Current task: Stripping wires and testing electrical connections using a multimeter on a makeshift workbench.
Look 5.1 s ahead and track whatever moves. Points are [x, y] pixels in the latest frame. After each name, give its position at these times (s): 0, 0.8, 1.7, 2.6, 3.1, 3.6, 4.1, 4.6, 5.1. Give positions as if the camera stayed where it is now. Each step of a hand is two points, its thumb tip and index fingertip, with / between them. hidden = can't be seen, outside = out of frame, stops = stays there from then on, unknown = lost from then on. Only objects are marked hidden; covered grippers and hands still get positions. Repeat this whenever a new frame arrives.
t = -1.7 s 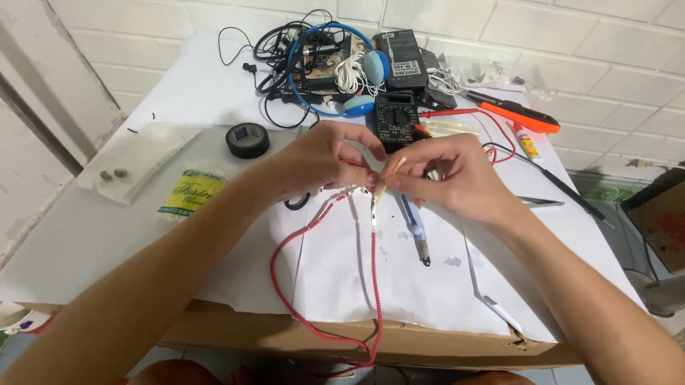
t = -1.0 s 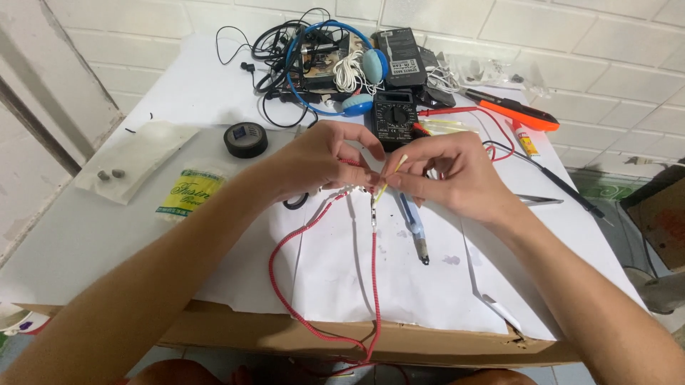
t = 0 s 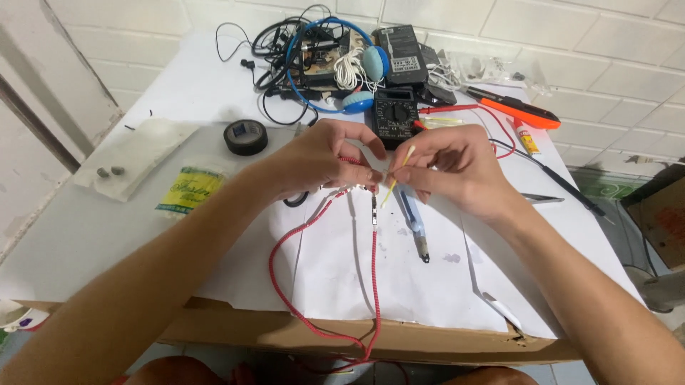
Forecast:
yellow cotton swab: [398, 175] [388, 182] [388, 179] [386, 186] [384, 180] [392, 175] [398, 169] [394, 175] [391, 174]
right hand: [400, 181]/[397, 165] [393, 188]/[387, 176] [395, 187]/[390, 174] [389, 194]/[382, 181] [387, 187]/[379, 177] [395, 180]/[387, 172] [402, 172]/[395, 163] [397, 181]/[390, 169] [395, 180]/[388, 169]

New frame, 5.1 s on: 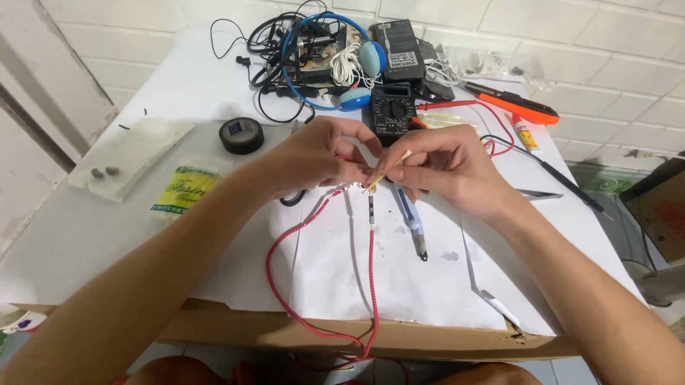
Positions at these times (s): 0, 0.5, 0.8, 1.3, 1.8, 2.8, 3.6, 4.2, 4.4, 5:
yellow cotton swab: [389, 171] [390, 164] [387, 171] [389, 175] [386, 191] [455, 138] [399, 151] [389, 170] [389, 173] [394, 172]
right hand: [392, 177]/[385, 166] [395, 172]/[389, 160] [388, 179]/[384, 168] [391, 182]/[385, 171] [388, 196]/[379, 188] [454, 115]/[445, 100] [400, 160]/[395, 148] [391, 185]/[387, 171] [387, 188]/[383, 174] [395, 182]/[389, 170]

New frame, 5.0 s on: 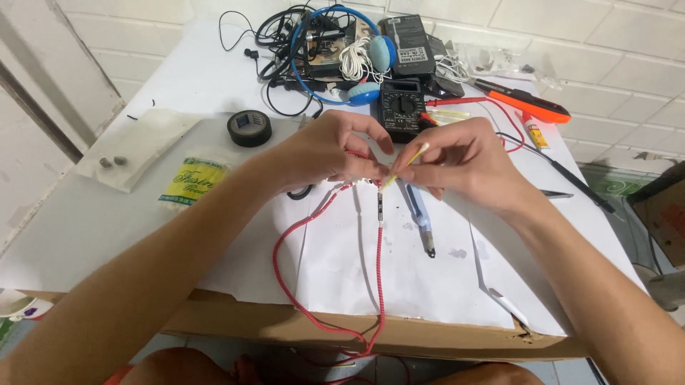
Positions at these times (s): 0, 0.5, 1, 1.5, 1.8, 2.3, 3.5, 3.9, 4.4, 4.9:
yellow cotton swab: [405, 167] [405, 168] [401, 170] [398, 177] [401, 173] [401, 175] [402, 188] [395, 201] [400, 183] [404, 175]
right hand: [404, 178]/[399, 165] [404, 178]/[396, 166] [403, 183]/[397, 169] [396, 189]/[391, 178] [399, 186]/[393, 176] [396, 190]/[392, 181] [397, 199]/[395, 192] [395, 206]/[391, 201] [397, 191]/[389, 184] [403, 190]/[396, 178]

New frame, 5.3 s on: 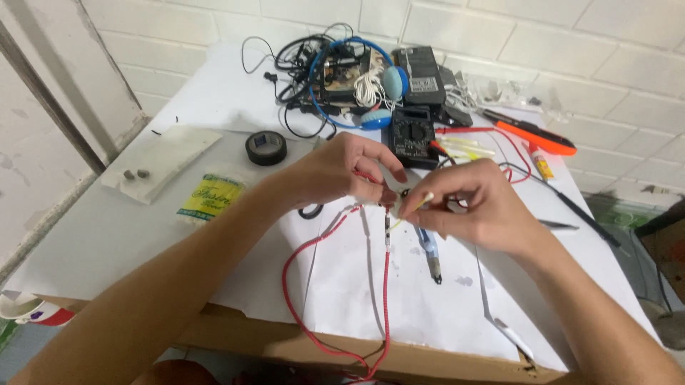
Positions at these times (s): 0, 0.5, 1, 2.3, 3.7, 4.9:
yellow cotton swab: [410, 212] [414, 227] [412, 228] [416, 206] [411, 219] [414, 228]
right hand: [412, 219]/[405, 208] [416, 232]/[407, 227] [413, 238]/[405, 231] [414, 221]/[409, 212] [408, 232]/[402, 229] [416, 233]/[406, 232]

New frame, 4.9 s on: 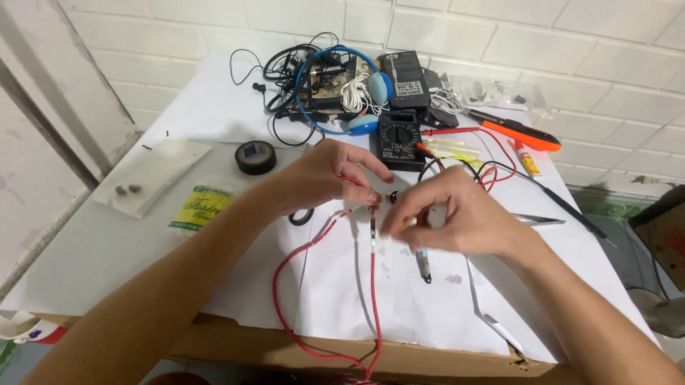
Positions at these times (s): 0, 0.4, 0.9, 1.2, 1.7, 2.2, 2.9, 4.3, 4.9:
red braided earphone cable: [372, 246] [373, 246] [372, 245] [372, 243] [372, 244] [372, 245] [373, 246] [352, 260] [363, 257]
yellow cotton swab: [400, 228] [401, 230] [402, 223] [397, 231] [400, 210] [397, 211] [399, 229] [450, 234] [450, 234]
left hand: [372, 202]/[387, 178] [375, 201]/[388, 179] [375, 202]/[386, 178] [373, 200]/[385, 176] [373, 202]/[386, 178] [374, 202]/[386, 178] [375, 205]/[386, 181] [354, 217]/[342, 225] [370, 214]/[364, 222]
right hand: [403, 232]/[393, 231] [400, 240]/[391, 234] [401, 236]/[393, 230] [397, 237]/[390, 232] [400, 223]/[395, 219] [397, 223]/[391, 217] [396, 238]/[392, 236] [518, 172]/[520, 166] [503, 143]/[489, 114]

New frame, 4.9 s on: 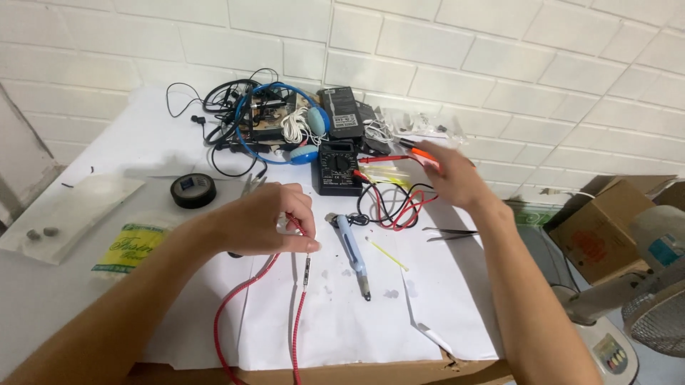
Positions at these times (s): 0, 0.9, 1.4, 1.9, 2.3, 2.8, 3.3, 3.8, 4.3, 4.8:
red braided earphone cable: [305, 286] [308, 297] [304, 295] [301, 300] [301, 303] stops
red multimeter probe: [383, 158] [429, 117] [403, 182] [372, 234] [357, 246] [351, 251] [350, 257] stops
left hand: [311, 243]/[305, 251] [318, 263]/[306, 261] [313, 267]/[301, 260] [319, 258]/[302, 266] [303, 260]/[308, 261] [300, 266]/[310, 263] [307, 272]/[309, 246] [300, 279]/[287, 250] stops
right hand: [431, 170]/[418, 145] [443, 129]/[433, 112] [396, 197]/[400, 186] [367, 224]/[362, 232] [348, 247]/[344, 249] [337, 256]/[333, 255] [337, 264]/[333, 261] [339, 270]/[335, 259] stops

